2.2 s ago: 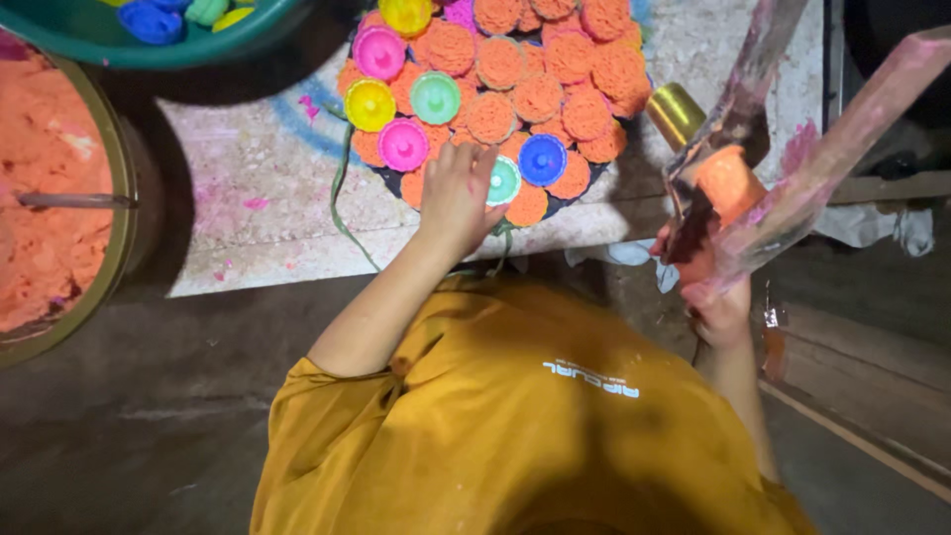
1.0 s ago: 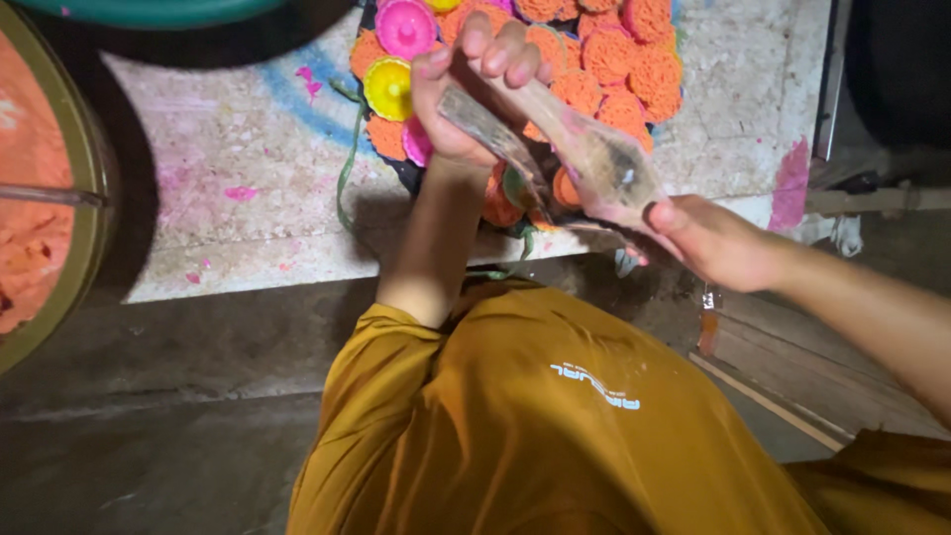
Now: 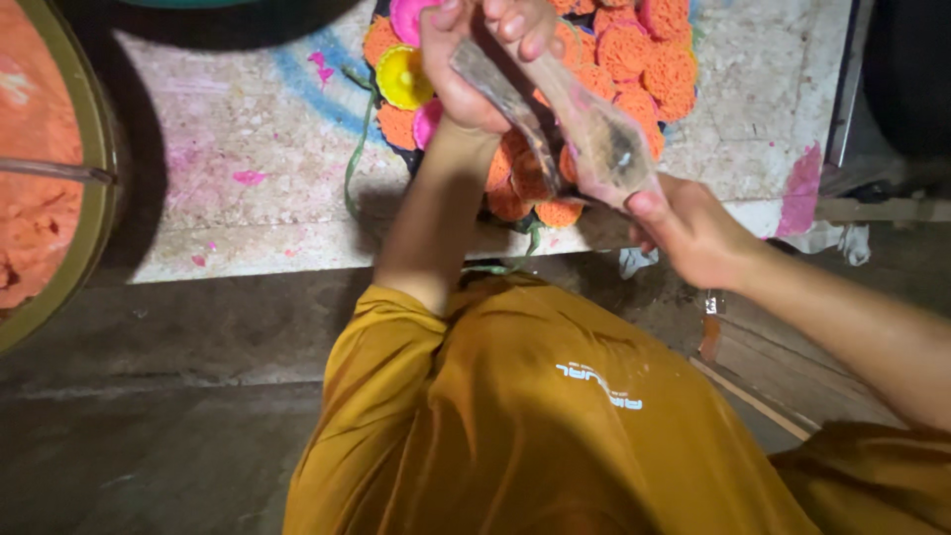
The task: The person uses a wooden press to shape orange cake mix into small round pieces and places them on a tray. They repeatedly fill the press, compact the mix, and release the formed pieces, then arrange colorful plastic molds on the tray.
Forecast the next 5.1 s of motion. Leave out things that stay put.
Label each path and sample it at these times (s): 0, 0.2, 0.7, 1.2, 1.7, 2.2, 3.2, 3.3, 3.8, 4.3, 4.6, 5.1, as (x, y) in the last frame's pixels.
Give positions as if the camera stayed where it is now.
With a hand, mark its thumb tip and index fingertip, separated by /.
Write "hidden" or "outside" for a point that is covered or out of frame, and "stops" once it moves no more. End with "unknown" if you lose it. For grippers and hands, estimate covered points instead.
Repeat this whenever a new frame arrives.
wooden press with brass nozzle: (591, 143) (597, 141) (610, 122) (654, 107) (650, 147) (645, 126) (639, 111) (634, 113) (647, 118) (745, 142) (754, 192) (568, 316)
left hand: (448, 11)/(490, 23) (461, 9)/(497, 22) outside/(507, 1) (505, 176)/(527, 111) outside/(585, 20) outside/(553, 32) outside/(549, 13) outside/(551, 10) (535, 9)/(593, 52) (544, 155)/(562, 117) (547, 164)/(575, 126) (566, 343)/(602, 273)
right hand: (644, 194)/(630, 216) (650, 188)/(633, 221) (661, 168)/(651, 190) (710, 180)/(655, 187) (710, 171)/(672, 232) (699, 155)/(696, 199) (695, 141)/(688, 183) (692, 142)/(685, 185) (708, 153)/(696, 194) (765, 197)/(698, 191) (752, 248)/(701, 220) (632, 368)/(656, 305)

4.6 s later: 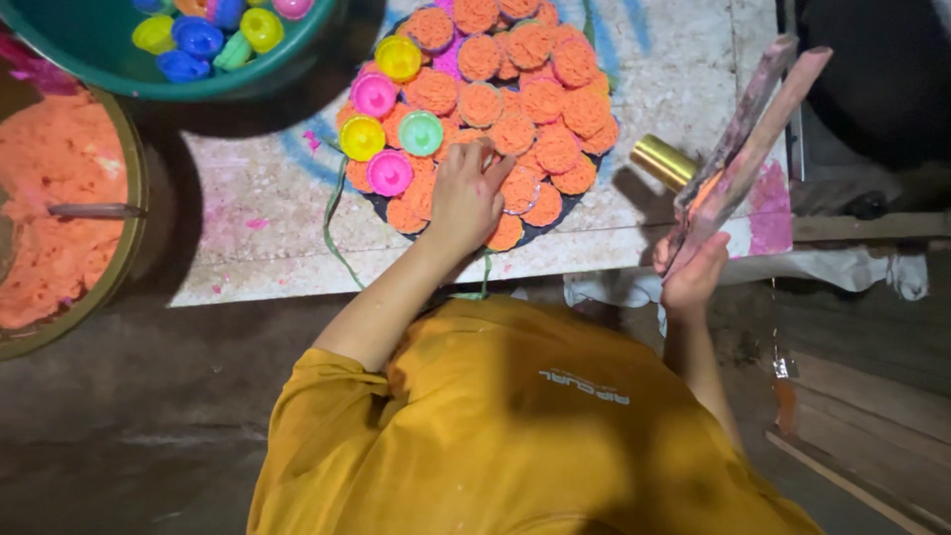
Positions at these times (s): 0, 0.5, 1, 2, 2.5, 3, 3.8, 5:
wooden press with brass nozzle: (716, 186) (493, 317) outside outside outside outside outside outside
pink plastic scoop: (33, 68) (33, 68) (33, 68) outside outside outside outside outside
left hand: (496, 198)/(510, 161) (494, 341)/(512, 273) (174, 483)/(171, 452) outside outside outside outside outside
right hand: (728, 239)/(676, 223) (563, 359)/(581, 298) outside outside outside outside outside outside

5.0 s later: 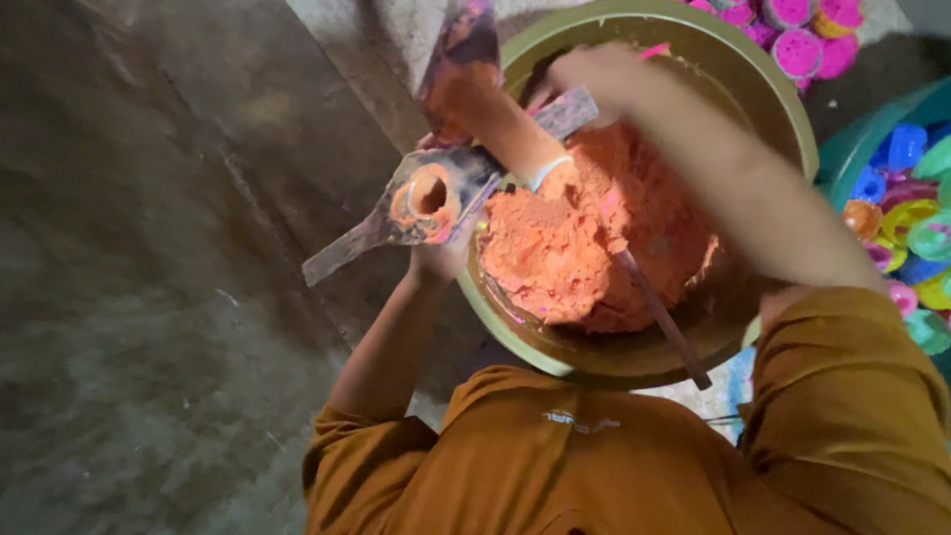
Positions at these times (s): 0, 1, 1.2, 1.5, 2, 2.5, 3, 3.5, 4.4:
wooden press with brass nozzle: (438, 171) (467, 147) (468, 150) (456, 153) (465, 134) (461, 136) (452, 118) (531, 160) (560, 151)
pink plastic scoop: (651, 53) (615, 320) (615, 163) (586, 98) (608, 299) (586, 231) (567, 172) (698, 505) outside
left hand: (474, 208)/(468, 187) (491, 181)/(479, 158) (493, 188)/(483, 163) (489, 189)/(478, 160) (491, 173)/(483, 151) (488, 178)/(480, 152) (477, 160)/(472, 137) (580, 192)/(562, 158) (568, 179)/(561, 138)
right hand: (584, 101)/(556, 95) (662, 302)/(641, 285) (662, 144)/(636, 134) (555, 106)/(549, 101) (664, 264)/(641, 263) (562, 132)/(550, 120) (568, 156)/(567, 157) (622, 250)/(613, 203) (673, 253)/(655, 270)

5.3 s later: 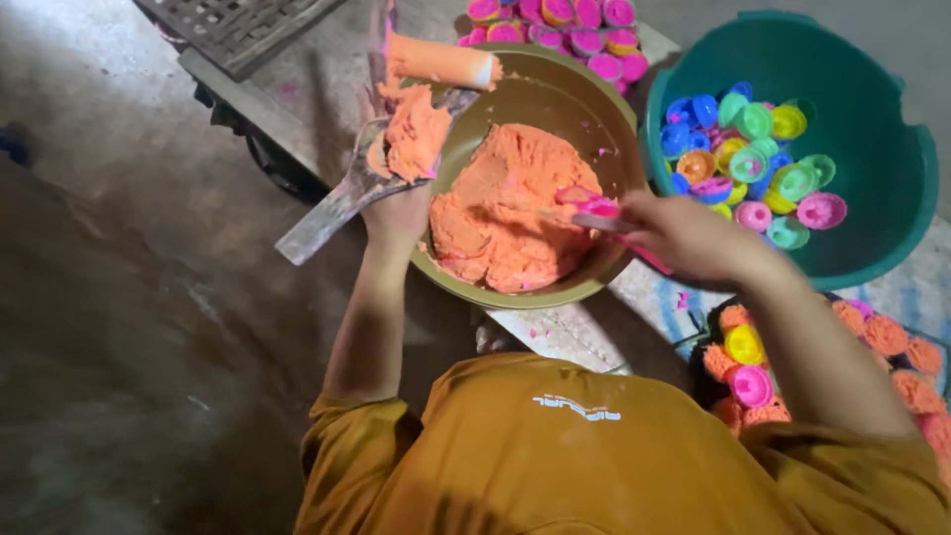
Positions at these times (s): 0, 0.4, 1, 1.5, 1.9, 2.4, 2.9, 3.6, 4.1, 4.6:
wooden press with brass nozzle: (394, 137) (448, 133) (459, 132) (502, 173) (480, 199) (468, 203) (481, 185) (491, 201) (448, 164) (453, 147)
thin brown spatula stick: (594, 221) (565, 138) (555, 193) (644, 172) (698, 221) (718, 230) (615, 204) (625, 241) (519, 199) (534, 217)
left hand: (436, 150)/(419, 115) (486, 161)/(449, 105) (478, 144)/(466, 84) (518, 192)/(496, 131) (479, 195)/(480, 153) (475, 200)/(464, 151) (481, 197)/(467, 149) (501, 220)/(505, 176) (481, 192)/(464, 151) (467, 143)/(415, 90)
right hand: (630, 239)/(621, 221) (597, 194)/(582, 149) (573, 218)/(564, 183) (613, 208)/(591, 188) (665, 249)/(637, 229) (644, 239)/(642, 213) (564, 226)/(564, 211) (570, 249)/(569, 232) (550, 243)/(526, 197) (558, 245)/(546, 210)

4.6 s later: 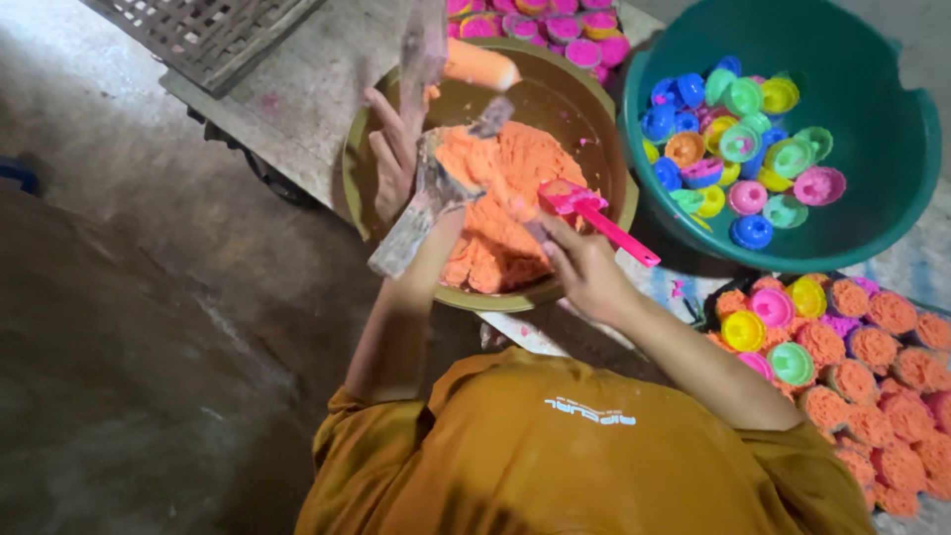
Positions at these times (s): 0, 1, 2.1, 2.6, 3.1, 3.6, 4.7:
wooden press with brass nozzle: (438, 156) (475, 179) (472, 201) (797, 401) outside (931, 433) (845, 385)
thin brown spatula stick: (528, 220) (560, 205) hidden (647, 244) stops
left hand: (452, 151)/(397, 102) (471, 182)/(418, 116) (487, 263)/(492, 231) (748, 408)/(755, 372) outside/(950, 474) (843, 317)/(905, 292) (749, 281)/(769, 290)
right hand: (552, 248)/(538, 213) (577, 221)/(556, 200) (606, 175)/(618, 109) (889, 474)/(918, 371) outside outside/(900, 492) (904, 431)/(874, 479)

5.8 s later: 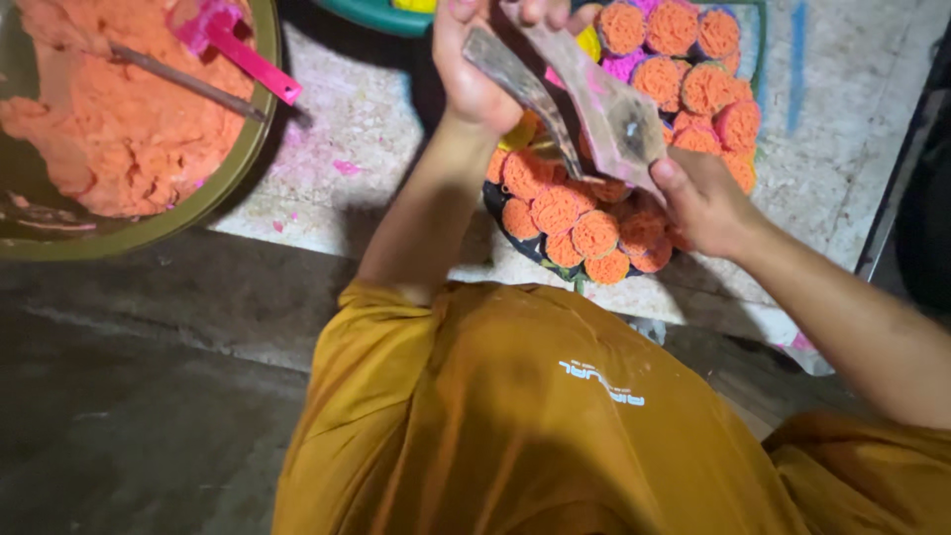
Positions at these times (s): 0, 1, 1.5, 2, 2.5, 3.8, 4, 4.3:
wooden press with brass nozzle: (602, 131) (757, 164) (798, 247) (788, 206) (740, 172) (735, 133) (739, 144) (742, 134)
round black tray of molds: (621, 141) (621, 141) (615, 116) (663, 141) (734, 138) stops
left hand: outside/(521, 16) (441, 37)/(444, 4) (452, 33)/(445, 8) (522, 151)/(532, 113) outside outside outside/(718, 10) outside
right hand: (662, 165)/(643, 182) (773, 243)/(703, 183) (784, 315)/(747, 240) (791, 284)/(721, 233) (787, 211)/(702, 244) (763, 177)/(734, 208) (768, 185)/(736, 225) (775, 177)/(744, 211)

